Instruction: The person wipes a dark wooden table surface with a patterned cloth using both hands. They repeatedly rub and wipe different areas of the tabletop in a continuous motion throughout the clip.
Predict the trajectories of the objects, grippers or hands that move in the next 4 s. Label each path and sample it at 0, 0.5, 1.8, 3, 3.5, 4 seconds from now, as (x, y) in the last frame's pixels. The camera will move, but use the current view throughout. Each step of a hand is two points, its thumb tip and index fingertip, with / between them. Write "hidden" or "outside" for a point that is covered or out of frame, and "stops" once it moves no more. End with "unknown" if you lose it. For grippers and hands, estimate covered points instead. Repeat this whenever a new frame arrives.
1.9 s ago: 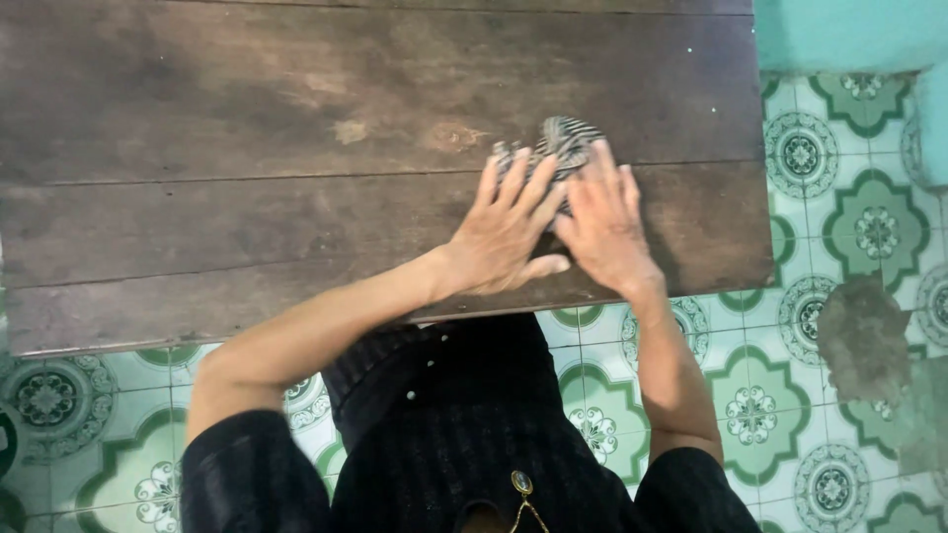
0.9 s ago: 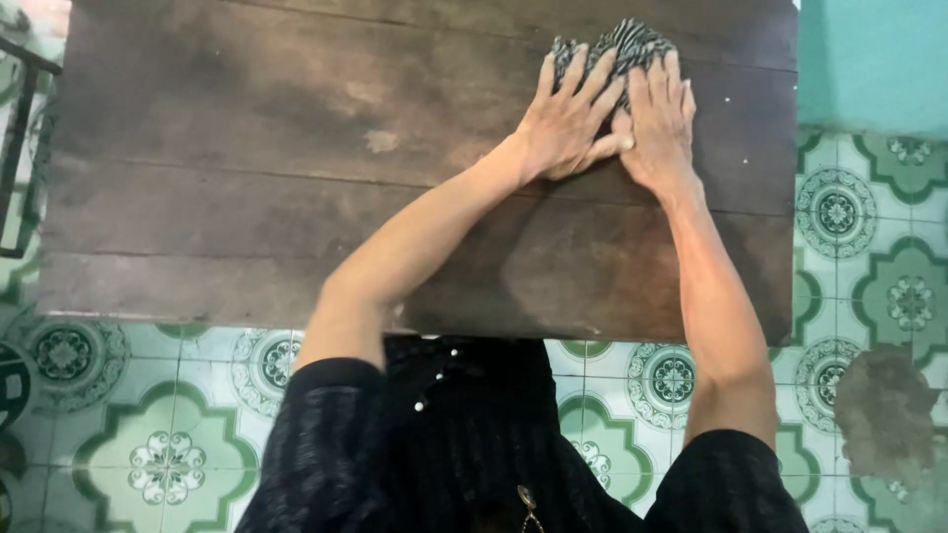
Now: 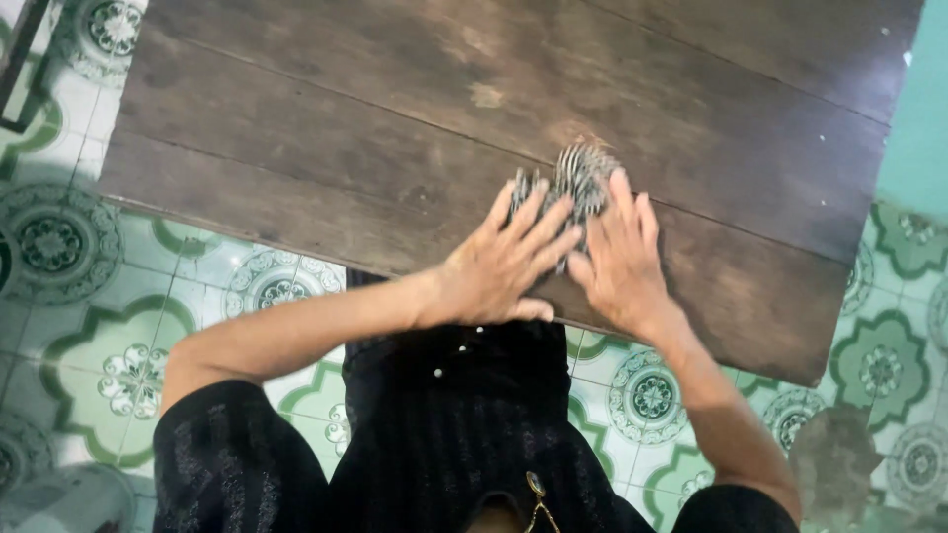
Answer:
black-and-white patterned cloth: (570, 192) outside outside (141, 109) outside hidden
left hand: (548, 314)/(577, 226) (587, 41)/outside (400, 28)/outside (196, 152)/(156, 104) outside outside
right hand: (562, 252)/(588, 211) (586, 22)/outside (407, 28)/outside (220, 181)/(179, 114) outside unknown

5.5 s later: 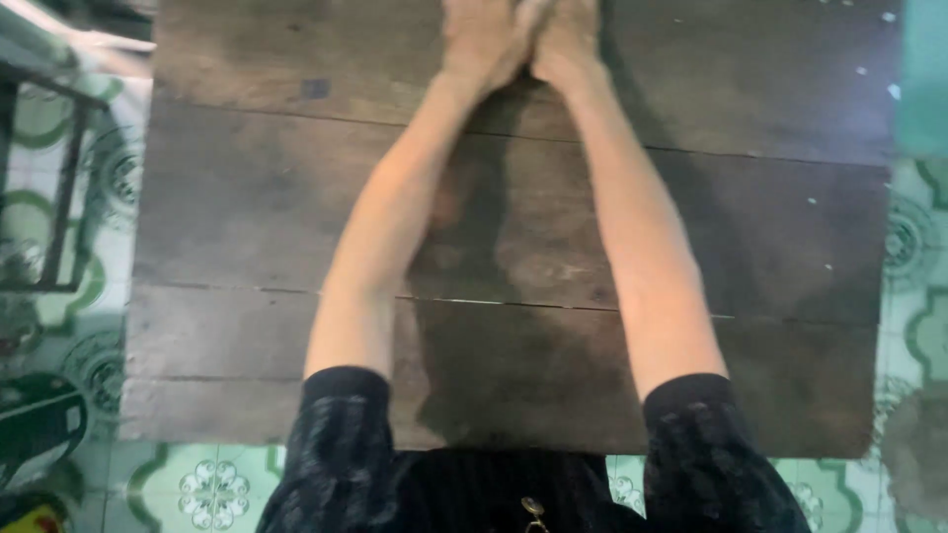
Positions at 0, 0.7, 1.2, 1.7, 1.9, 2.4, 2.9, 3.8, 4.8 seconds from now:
black-and-white patterned cloth: hidden (574, 71) (546, 41) (719, 46) (787, 49) (804, 271) (807, 398) (703, 299) (743, 232)
left hand: (572, 2)/outside (581, 128)/(562, 99) (580, 94)/(561, 39) (801, 83)/(796, 26) (822, 123)/(825, 56) (785, 363)/(814, 308) (734, 464)/(760, 428) (556, 258)/(559, 236) (539, 245)/(547, 209)
right hand: (543, 57)/outside (536, 108)/(565, 46) (537, 62)/(542, 26) (769, 37)/(792, 11) (784, 74)/(816, 30) (798, 320)/(818, 275) (751, 430)/(790, 401) (674, 303)/(676, 271) (690, 221)/(728, 175)

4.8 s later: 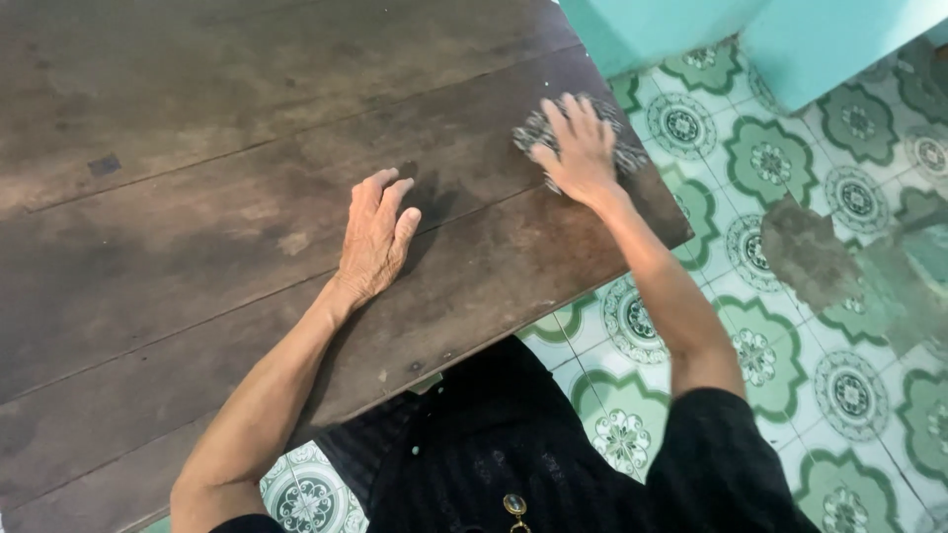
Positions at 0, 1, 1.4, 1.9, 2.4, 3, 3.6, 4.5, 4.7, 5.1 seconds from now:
black-and-white patterned cloth: (578, 145) (540, 145) (530, 204) (431, 170) (468, 86) (432, 169) outside (259, 210) (278, 254) (274, 249)
left hand: (417, 213)/(411, 181) (422, 217)/(416, 186) (427, 220)/(419, 191) (419, 214)/(407, 177) (425, 221)/(417, 185) (413, 210)/(389, 162) (417, 208)/(387, 156) (450, 250)/(435, 198) (449, 241)/(440, 192) (361, 218)/(334, 190)
right hand: (537, 154)/(547, 106) (500, 157)/(508, 109) (485, 226)/(493, 176) (391, 221)/(380, 189) (471, 81)/(464, 49) (401, 195)/(385, 173) outside (268, 226)/(201, 207) (278, 197)/(237, 179) (372, 78)/(350, 88)

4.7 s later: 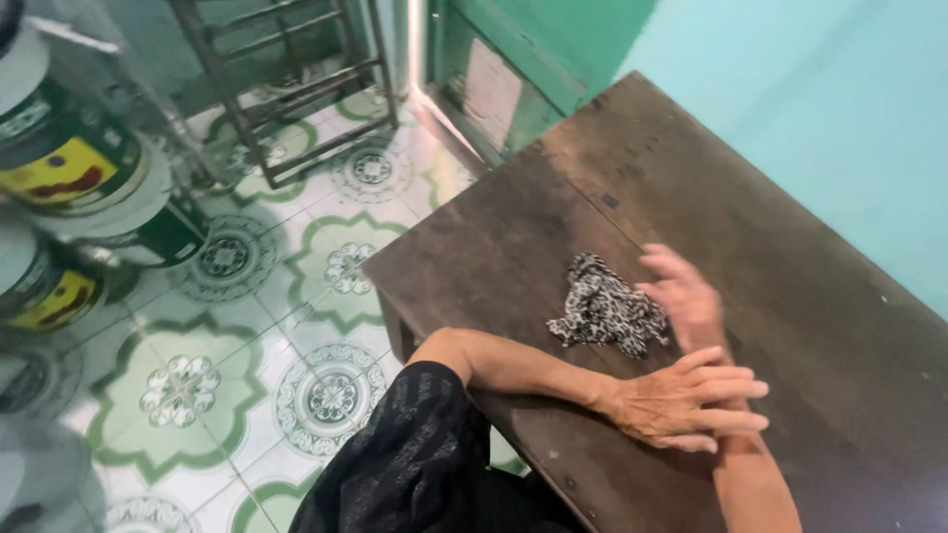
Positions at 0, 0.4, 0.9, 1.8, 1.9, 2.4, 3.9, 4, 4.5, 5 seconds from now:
black-and-white patterned cloth: (607, 308) (610, 304) (561, 269) (622, 159) (666, 180) (754, 228) (438, 266) (445, 279) (518, 204) (648, 197)
left hand: (710, 444)/(754, 417) (651, 354)/(671, 326) (592, 293)/(585, 245) (653, 170)/(640, 132) (683, 196)/(681, 156) (758, 241)/(775, 213) (456, 280)/(446, 243) (462, 296)/(455, 259) (535, 219)/(533, 179) (684, 234)/(691, 198)
right hand: (655, 293)/(656, 263) (766, 317)/(749, 305) (750, 307)/(732, 305) (763, 294)/(768, 284) (768, 289)/(781, 277) (782, 286)/(799, 270) (739, 292)/(735, 289) (740, 292)/(735, 288) (742, 291)/(737, 290) (751, 298)/(747, 290)

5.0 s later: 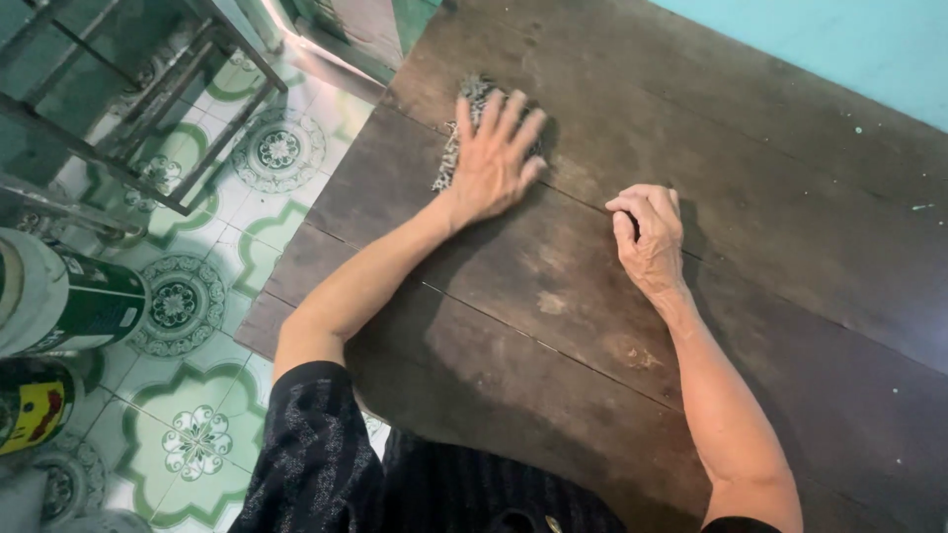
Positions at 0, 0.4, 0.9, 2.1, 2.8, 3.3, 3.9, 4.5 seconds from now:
black-and-white patterned cloth: (481, 133) (416, 120) (543, 53) (495, 249) (481, 106) (473, 18) (800, 143) (687, 139)
left hand: (540, 158)/(536, 110) (482, 137)/(476, 92) (606, 87)/(606, 43) (507, 246)/(520, 204) (388, 174)/(381, 141) (426, 198)/(409, 152) (432, 203)/(416, 161) (430, 201)/(418, 165)
right hand: (621, 213)/(612, 207) (620, 214)/(611, 208) (624, 212)/(615, 206) (613, 210)/(608, 207) (394, 206)/(390, 168) (473, 45)/(488, 2) (783, 155)/(826, 149) (655, 144)/(696, 128)

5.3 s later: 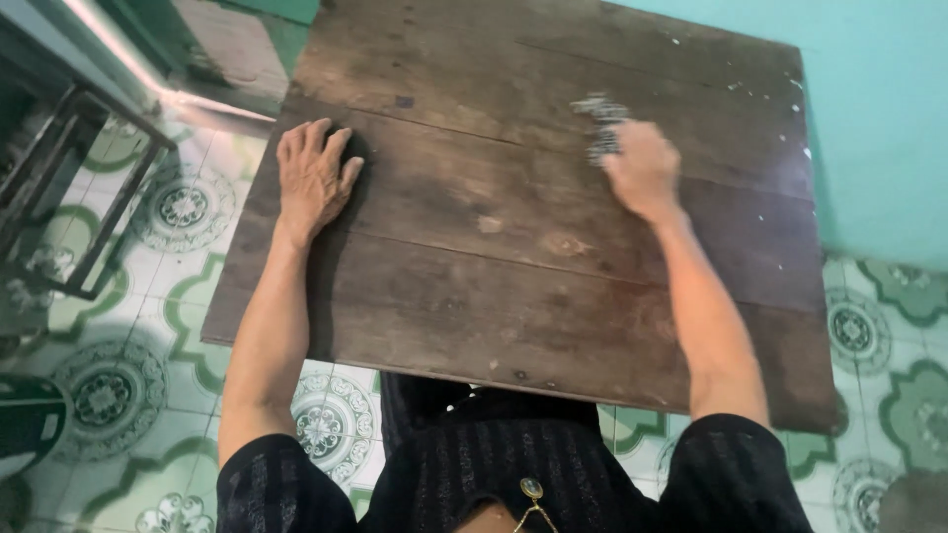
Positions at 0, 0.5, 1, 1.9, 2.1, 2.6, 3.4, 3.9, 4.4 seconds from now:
black-and-white patterned cloth: (610, 129) (784, 151) (771, 97) (370, 12) (308, 59) (516, 112) (789, 242) (746, 325) (750, 214)
left hand: (360, 161)/(346, 131) (473, 134)/(458, 103) (494, 154)/(480, 113) (430, 113)/(395, 85) (420, 112)/(382, 84) (439, 122)/(421, 99) (451, 110)/(448, 105) (460, 114)/(453, 112) (455, 127)/(452, 115)
right hand: (608, 155)/(618, 124) (760, 159)/(789, 145) (754, 111)/(779, 99) (366, 37)/outside (317, 81)/(295, 46) (534, 142)/(525, 109) (777, 273)/(795, 247) (726, 359)/(746, 328) (727, 238)/(755, 211)

